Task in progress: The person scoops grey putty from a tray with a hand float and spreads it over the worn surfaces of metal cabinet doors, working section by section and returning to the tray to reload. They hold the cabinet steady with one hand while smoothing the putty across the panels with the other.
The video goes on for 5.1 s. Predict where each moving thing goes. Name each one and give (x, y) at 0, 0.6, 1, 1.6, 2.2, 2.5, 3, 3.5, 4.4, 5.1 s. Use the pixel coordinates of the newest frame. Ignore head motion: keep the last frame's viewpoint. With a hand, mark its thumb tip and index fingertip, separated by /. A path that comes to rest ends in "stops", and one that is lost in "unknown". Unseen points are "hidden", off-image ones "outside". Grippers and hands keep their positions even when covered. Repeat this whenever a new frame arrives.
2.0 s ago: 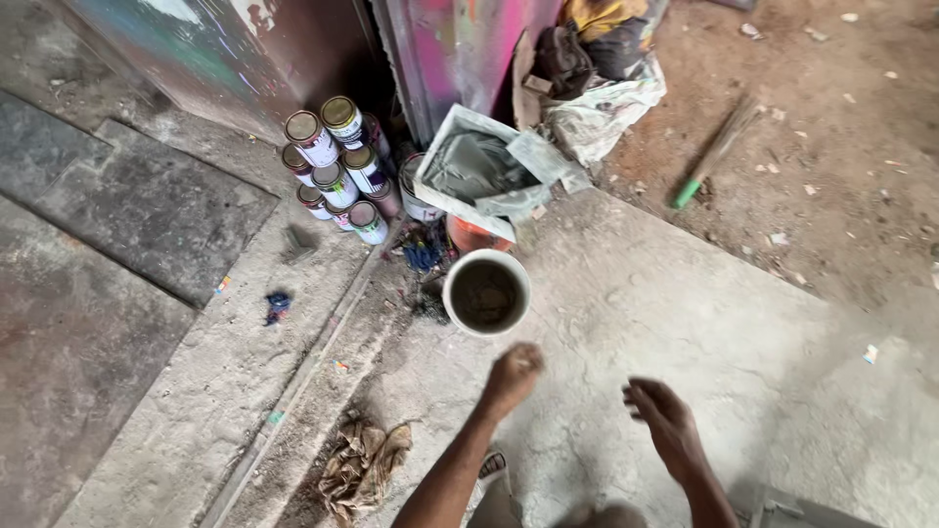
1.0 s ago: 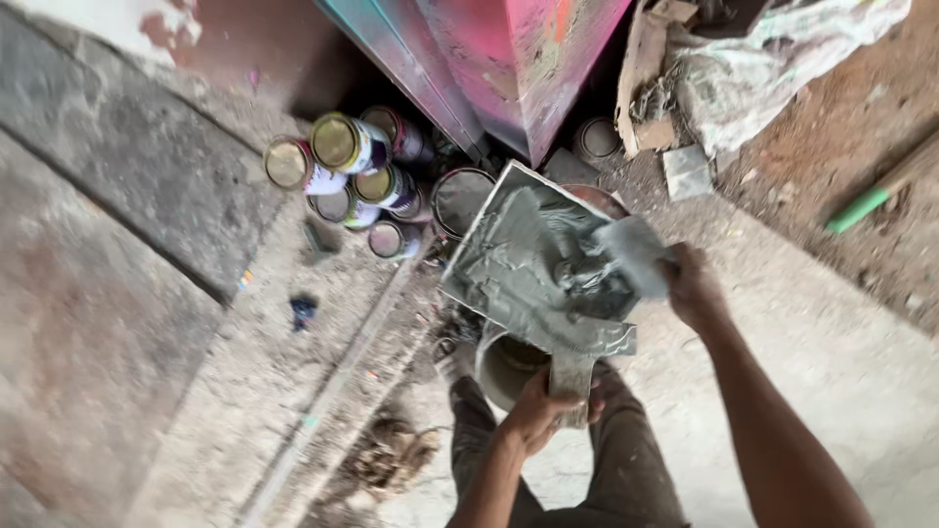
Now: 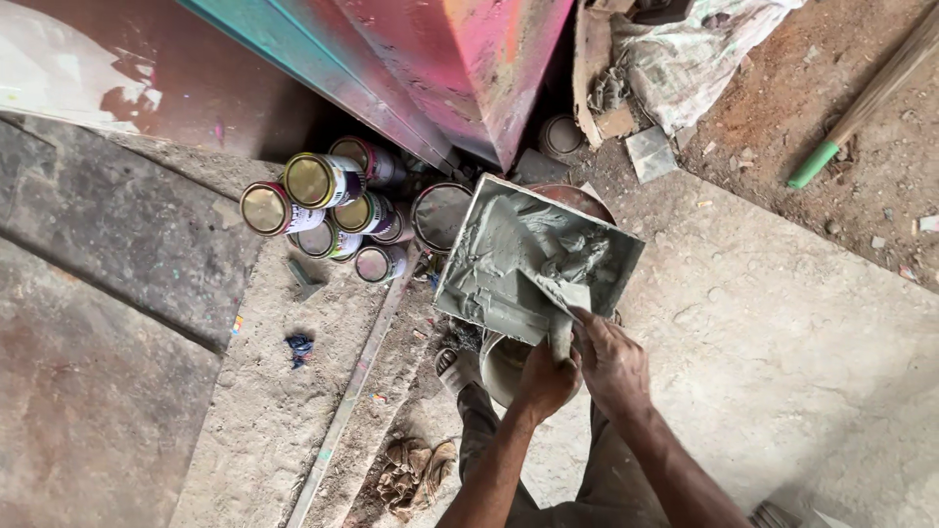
T-shaped putty float with handle: (555, 305) (523, 314) (568, 297) (574, 281) (589, 326) (566, 334) (603, 299) (756, 304) (913, 378) (880, 299)
flat rectangular metal scraper plate: (555, 295) (627, 274) (608, 315) (640, 327) (602, 292) (645, 280) (637, 295) (845, 283) outside (829, 415)
left hand: (573, 353)/(569, 338) (546, 363)/(548, 362) (576, 349)/(578, 351) (569, 333)/(530, 287) (581, 363)/(554, 320) (552, 374)/(537, 357) (587, 344)/(599, 357) (685, 346)/(692, 354) (759, 400)/(753, 410) (757, 336)/(723, 266)
right hand: (580, 332)/(575, 312) (635, 272)/(655, 258) (624, 325)/(614, 314) (663, 357)/(654, 335) (622, 310)/(603, 289) (645, 275)/(653, 257) (642, 300)/(639, 294) (818, 330)/(815, 309) (918, 343)/(896, 317) (784, 451)/(772, 388)

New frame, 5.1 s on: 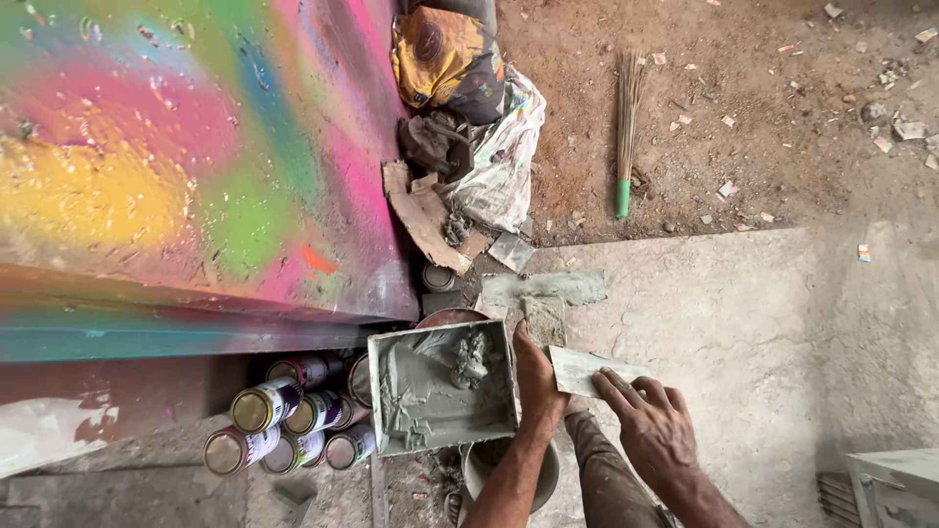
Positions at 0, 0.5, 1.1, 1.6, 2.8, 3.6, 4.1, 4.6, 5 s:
T-shaped putty float with handle: (543, 299) (512, 294) (540, 311) (565, 333) (602, 296) (611, 285) (573, 287) (573, 300) (563, 292)
flat rectangular metal scraper plate: (596, 374) (578, 358) (598, 326) (546, 293) (636, 290) (601, 242) (605, 321) (660, 272) (601, 298)
left hand: (569, 346)/(520, 316) (540, 332)/(501, 315) (556, 361)/(518, 329) (576, 398)/(557, 361) (616, 345)/(590, 319) (617, 332)/(601, 318) (591, 325)/(569, 305) (583, 341)/(569, 326) (597, 351)/(582, 323)
right hand: (638, 414)/(600, 374) (605, 399)/(574, 361) (645, 351)/(607, 329) (566, 314)/(550, 293) (647, 300)/(656, 301) (631, 273)/(632, 256) (631, 345)/(628, 331) (688, 284)/(691, 271) (614, 331)/(607, 315)

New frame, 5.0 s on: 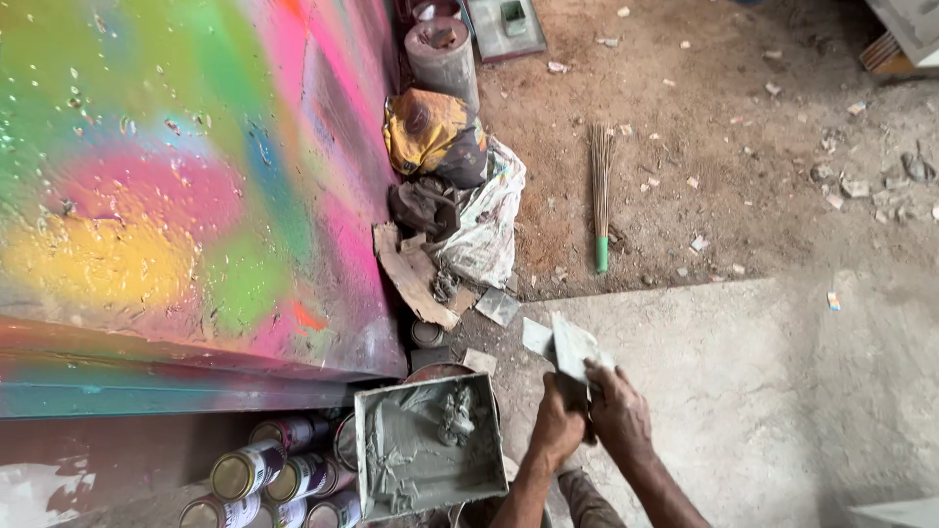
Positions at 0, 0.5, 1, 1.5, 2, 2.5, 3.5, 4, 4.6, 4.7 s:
T-shaped putty float with handle: (546, 346) (552, 346) (563, 354) (547, 337) (549, 344) (535, 339) (531, 360) (545, 355) (563, 374) (556, 382)
flat rectangular metal scraper plate: (581, 351) (660, 359) (592, 316) (664, 369) (570, 392) (545, 370) (628, 334) (594, 412) (627, 405) (605, 398)
left hand: (581, 404)/(566, 376) (567, 391)/(552, 365) (571, 400)/(562, 385) (557, 376)/(536, 359) (573, 395)/(579, 382) (555, 386)/(557, 369) (550, 402)/(539, 388) (555, 391)/(548, 389) (539, 415)/(528, 366) (529, 421)/(521, 372)
right hand: (596, 383)/(588, 367) (689, 355)/(672, 344) (603, 333)/(607, 333) (688, 382)/(689, 376) (618, 410)/(583, 386) (564, 410)/(561, 371) (631, 332)/(639, 330) (610, 410)/(607, 402) (659, 417)/(635, 406) (642, 404)/(625, 393)

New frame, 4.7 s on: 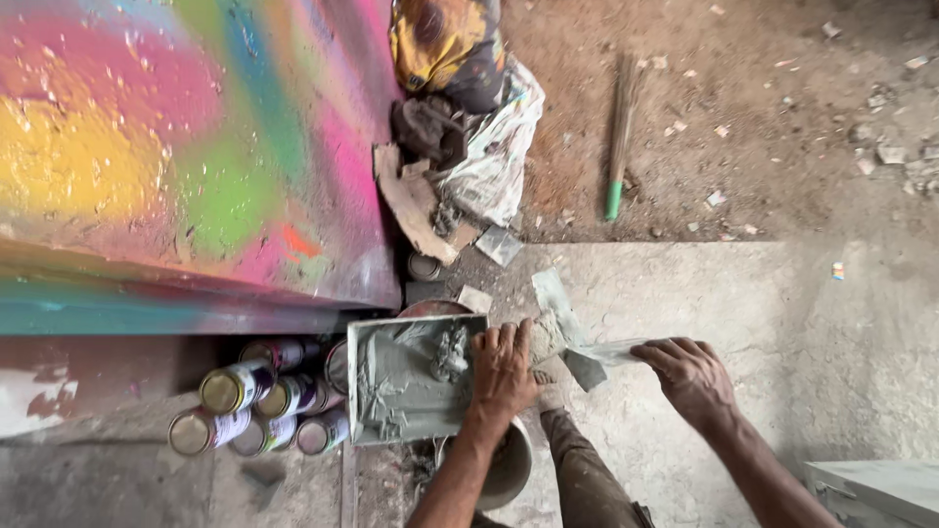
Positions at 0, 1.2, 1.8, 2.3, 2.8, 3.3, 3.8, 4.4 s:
T-shaped putty float with handle: (560, 330) (443, 475) (460, 423) (425, 380) (400, 435) (439, 424) (419, 424) (423, 424)
flat rectangular metal scraper plate: (610, 352) (474, 328) stops
left hand: (527, 367)/(525, 317) (454, 506)/(458, 488) (474, 464)/(499, 464) (353, 452)/(369, 445) (347, 453)/(373, 442) (343, 459)/(381, 437) stops
right hand: (648, 361)/(632, 348) (480, 308)/(480, 289) (468, 449)/(456, 421) (419, 393)/(415, 370) (402, 452)/(395, 416) (424, 429)/(422, 418) (422, 454)/(414, 424) (409, 434)/(412, 427)

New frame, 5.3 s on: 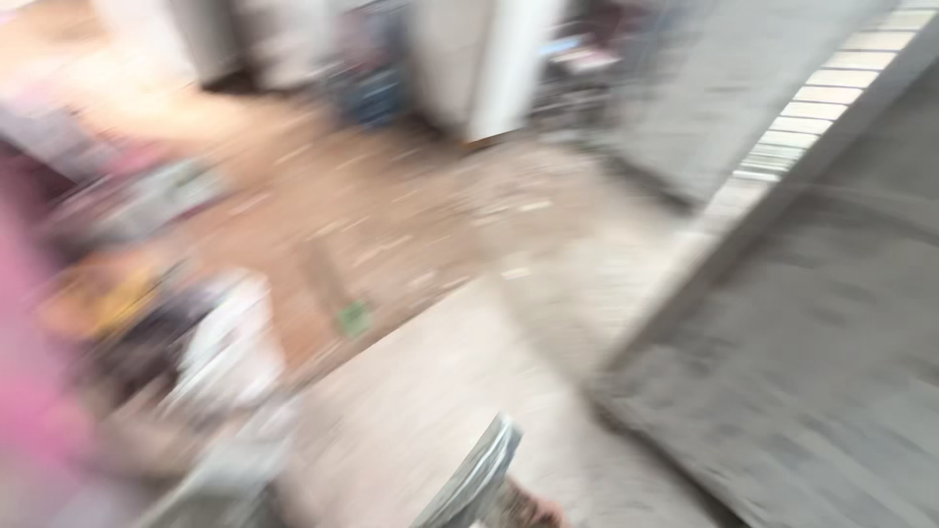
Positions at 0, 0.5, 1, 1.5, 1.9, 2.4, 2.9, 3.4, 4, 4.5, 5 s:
T-shaped putty float with handle: (477, 481) outside outside outside outside outside outside outside outside outside outside
right hand: (538, 490)/(498, 469) outside outside outside outside outside outside outside outside outside outside

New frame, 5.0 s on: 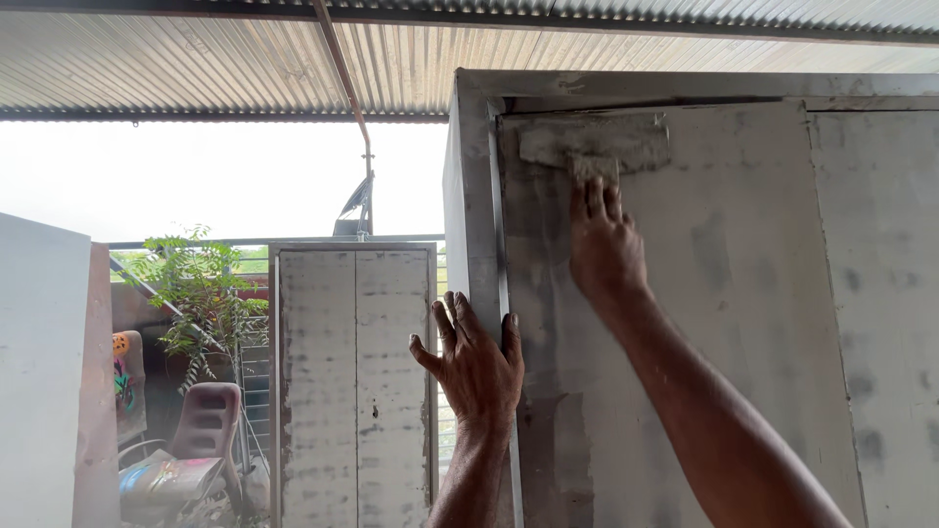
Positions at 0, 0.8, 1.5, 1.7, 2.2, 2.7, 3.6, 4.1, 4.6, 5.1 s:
T-shaped putty float with handle: (594, 148) (649, 243) (559, 174) (534, 179) (566, 180) (675, 169) (931, 145) (572, 183) (525, 182) (671, 162)
left hand: (508, 318)/(455, 297) (511, 289)/(460, 263) (507, 280)/(469, 254) (507, 280)/(468, 254) (504, 282)/(463, 255) (486, 283)/(445, 257) (479, 287)/(421, 276) (494, 288)/(440, 276) (502, 289)/(465, 260) (492, 287)/(461, 261)
right hand: (594, 222)/(585, 173) (696, 267)/(648, 247) (612, 178)/(563, 186) (584, 180)/(539, 194) (611, 184)/(560, 190) (728, 187)/(668, 181) (917, 174)/(836, 160) (616, 187)/(570, 191) (563, 186)/(532, 188) (702, 159)/(692, 163)

